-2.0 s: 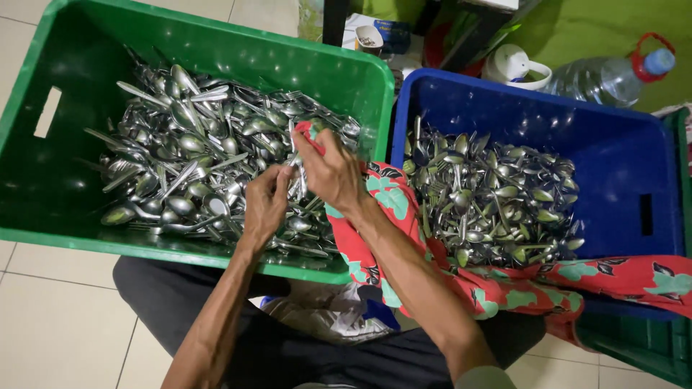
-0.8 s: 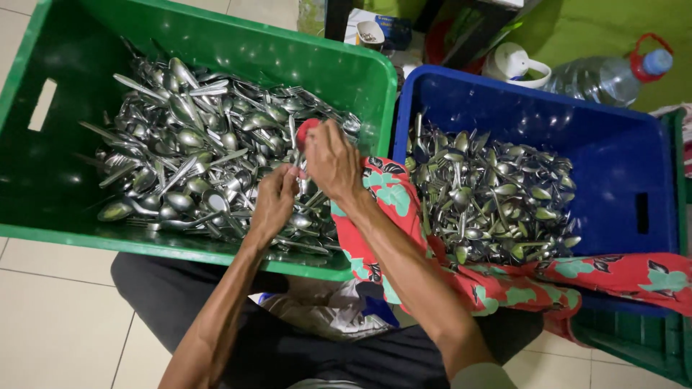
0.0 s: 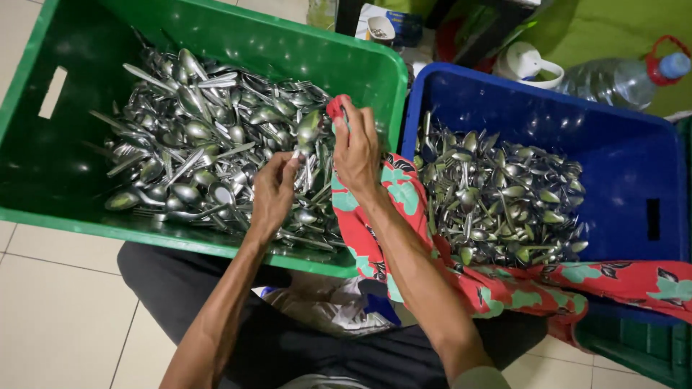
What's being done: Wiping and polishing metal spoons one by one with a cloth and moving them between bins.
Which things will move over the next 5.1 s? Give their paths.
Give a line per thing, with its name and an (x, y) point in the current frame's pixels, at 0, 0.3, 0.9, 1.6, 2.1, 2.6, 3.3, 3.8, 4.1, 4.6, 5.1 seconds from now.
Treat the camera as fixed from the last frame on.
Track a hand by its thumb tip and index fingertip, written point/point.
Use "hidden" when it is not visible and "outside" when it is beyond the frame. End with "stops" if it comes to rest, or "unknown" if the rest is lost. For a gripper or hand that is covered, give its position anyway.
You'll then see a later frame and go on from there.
red floral cloth: (402, 205) (400, 206) (392, 243) (421, 258) (373, 260) (375, 251) (356, 250) (346, 249) (341, 246) (336, 256) (336, 259)
metal spoon: (302, 145) (300, 158) (319, 141) (384, 94) (360, 111) (358, 112) (346, 117) (342, 127) (303, 125) (298, 141) (251, 113)
left hand: (295, 161)/(307, 163) (296, 165)/(302, 172) (354, 182)/(327, 182) (423, 164)/(412, 157) (354, 162)/(342, 139) (362, 245)/(362, 210) (320, 268)/(356, 230) outside/(484, 345) (326, 105)/(307, 99) (255, 91)/(278, 102) (206, 85)/(229, 69)
right hand: (341, 118)/(339, 97) (312, 136)/(299, 124) (374, 125)/(366, 125) (418, 191)/(401, 182) (343, 144)/(343, 150) (373, 144)/(354, 148) (360, 156)/(351, 143) (357, 157)/(349, 142) (353, 169)/(349, 151) (307, 179)/(299, 174) (323, 159)/(332, 150)

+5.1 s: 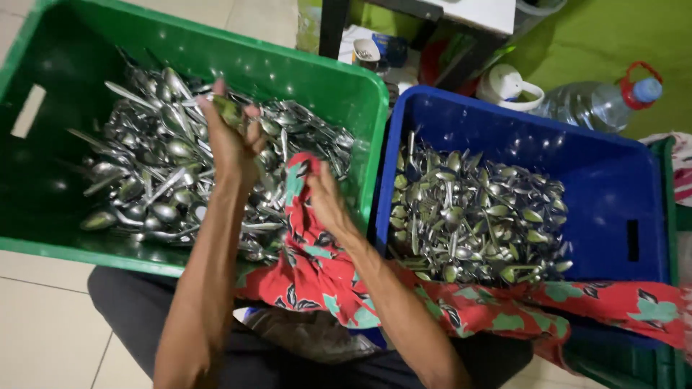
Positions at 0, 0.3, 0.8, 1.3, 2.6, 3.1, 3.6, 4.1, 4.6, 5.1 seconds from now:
red floral cloth: (322, 270) (317, 273) (331, 279) (333, 282) (351, 288) (334, 289) (328, 275) (328, 272) (334, 283) (328, 275)
metal spoon: (238, 124) (271, 152) (295, 180) (288, 202) (350, 165) (306, 227) (274, 173) (248, 184) (314, 219) (283, 168)
left hand: (192, 96)/(216, 80) (256, 132)/(281, 126) (293, 157)/(291, 148) (255, 141)/(281, 125) (347, 188)/(349, 178) (299, 147)/(321, 152) (248, 117)/(274, 137) (215, 114)/(255, 117) (296, 164)/(303, 145) (256, 119)/(279, 114)
right hand: (310, 170)/(319, 160) (307, 163)/(301, 140) (303, 158)/(300, 146) (293, 167)/(291, 179) (363, 144)/(351, 163) (299, 176)/(304, 193) (288, 191)/(281, 191) (319, 167)/(318, 158) (320, 152)/(322, 140) (281, 194)/(284, 182)

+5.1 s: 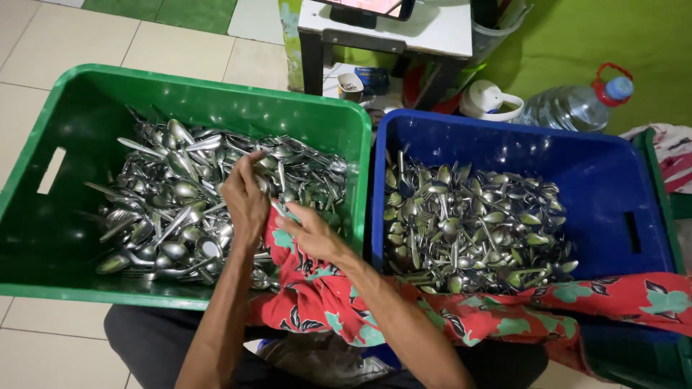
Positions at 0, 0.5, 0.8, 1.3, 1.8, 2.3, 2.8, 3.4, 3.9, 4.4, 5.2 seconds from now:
red floral cloth: (327, 297) (320, 299) (332, 302) (324, 310) (322, 301) (323, 317) (330, 318) (332, 313) (322, 303) (318, 287) (321, 292)
metal spoon: (275, 199) (263, 196) (264, 198) (267, 201) (269, 203) (350, 192) hidden hidden hidden hidden hidden
metal spoon: hidden hidden hidden hidden hidden hidden hidden hidden (239, 192) (279, 204) (281, 194)
left hand: (244, 157)/(267, 151) (257, 173)/(250, 159) (291, 195)/(295, 176) (279, 179)/(296, 167) (237, 157)/(259, 170) (288, 129)/(296, 107) (257, 182)/(259, 183) (289, 182)/(288, 178) (244, 195)/(246, 190) (276, 202)/(287, 213) (275, 207)/(282, 208)
right hand: (275, 223)/(278, 212) (302, 201)/(295, 175) (308, 184)/(306, 171) (285, 209)/(278, 203) (267, 217)/(275, 209) (280, 261)/(287, 264) (275, 269)/(281, 263) (281, 257)/(285, 255) (291, 229)/(293, 238) (284, 187)/(275, 173) (295, 195)/(295, 176)

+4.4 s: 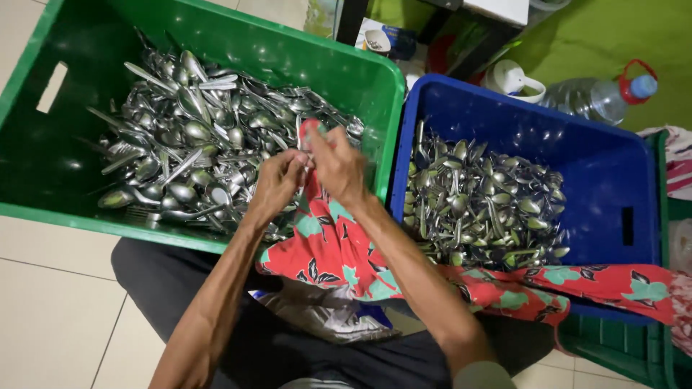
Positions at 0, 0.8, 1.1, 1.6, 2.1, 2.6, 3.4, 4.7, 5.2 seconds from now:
red floral cloth: (337, 249) (339, 255) (338, 257) (338, 247) (338, 249) (340, 247) (336, 253) (331, 257) (329, 263)
metal spoon: (304, 160) (306, 150) (303, 148) (306, 150) (327, 179) (352, 187) (329, 186) (309, 169) (288, 164)
left hand: (301, 157)/(311, 170) (298, 162)/(305, 165) (298, 160)/(304, 166) (295, 161)/(305, 168) (340, 174)/(338, 185) (341, 188)/(334, 174) (324, 168)/(315, 125) (298, 120)/(319, 135) (251, 118)/(272, 132)
right hand: (313, 142)/(306, 125) (324, 152)/(327, 132) (307, 159)/(304, 147) (344, 129)/(342, 130) (336, 129)/(346, 129) (355, 124)/(342, 129) (322, 154)/(318, 139) (315, 155)/(312, 154) (295, 186)/(293, 193)

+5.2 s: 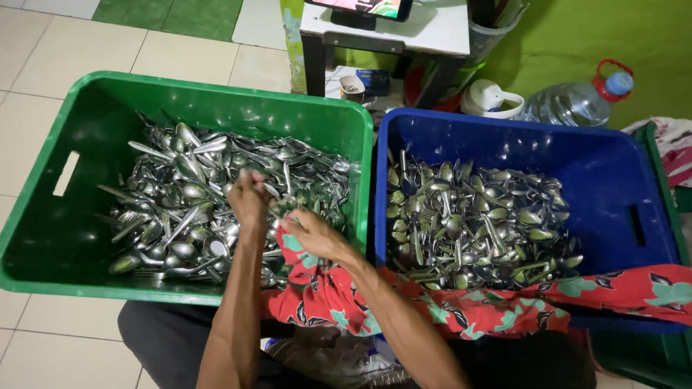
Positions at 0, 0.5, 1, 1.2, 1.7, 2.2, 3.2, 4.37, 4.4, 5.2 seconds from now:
red floral cloth: (327, 294) (326, 291) (326, 306) (321, 293) (323, 284) (326, 285) (336, 314) (334, 309) (334, 310) (337, 317)
metal spoon: (278, 205) (298, 229) (267, 202) (275, 204) (259, 211) (258, 209) (257, 203) (306, 157) (339, 160) hidden
left hand: (240, 169)/(261, 179) (273, 175)/(294, 181) (248, 182)/(261, 181) (239, 168)/(261, 171) (207, 172)/(238, 169) (285, 173)/(311, 181) (232, 168)/(236, 160) (261, 121)/(275, 117) (288, 113)/(297, 105) (292, 165)/(292, 168)
right hand: (285, 224)/(285, 231) (307, 197)/(298, 177) (285, 232)/(272, 216) (289, 210)/(295, 209) (316, 191)/(316, 184) (299, 184)/(297, 159) (275, 242)/(269, 221) (288, 247)/(295, 251) (287, 248)/(294, 249) (295, 267)/(297, 273)

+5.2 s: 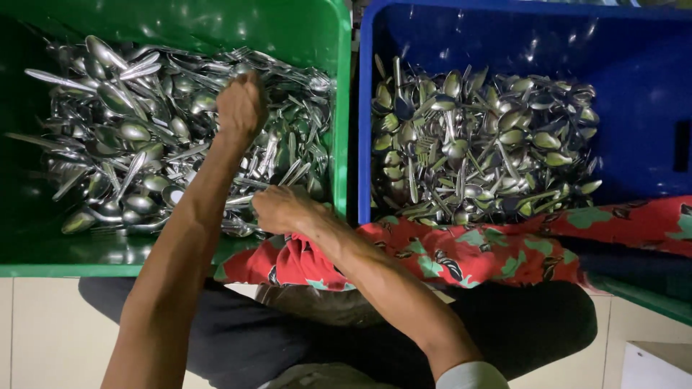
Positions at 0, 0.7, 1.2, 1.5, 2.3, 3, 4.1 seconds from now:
red floral cloth: (319, 265) (318, 262) (303, 238) (300, 240) (306, 230) (303, 215) (308, 226)
metal spoon: hidden hidden (232, 126) (230, 135) (236, 137) (249, 134) (274, 119)
left hand: (253, 87)/(254, 89) (252, 116)/(251, 123) (212, 147)/(227, 156) (220, 150)/(237, 165) (225, 149)/(236, 169) (231, 153)/(247, 173) (248, 155)/(250, 185)
right hand: (267, 216)/(271, 220) (266, 210)/(273, 212) (275, 141)/(271, 135) (245, 137)/(238, 132) (268, 121)/(268, 110) (296, 84)/(304, 68) (261, 124)/(282, 105)

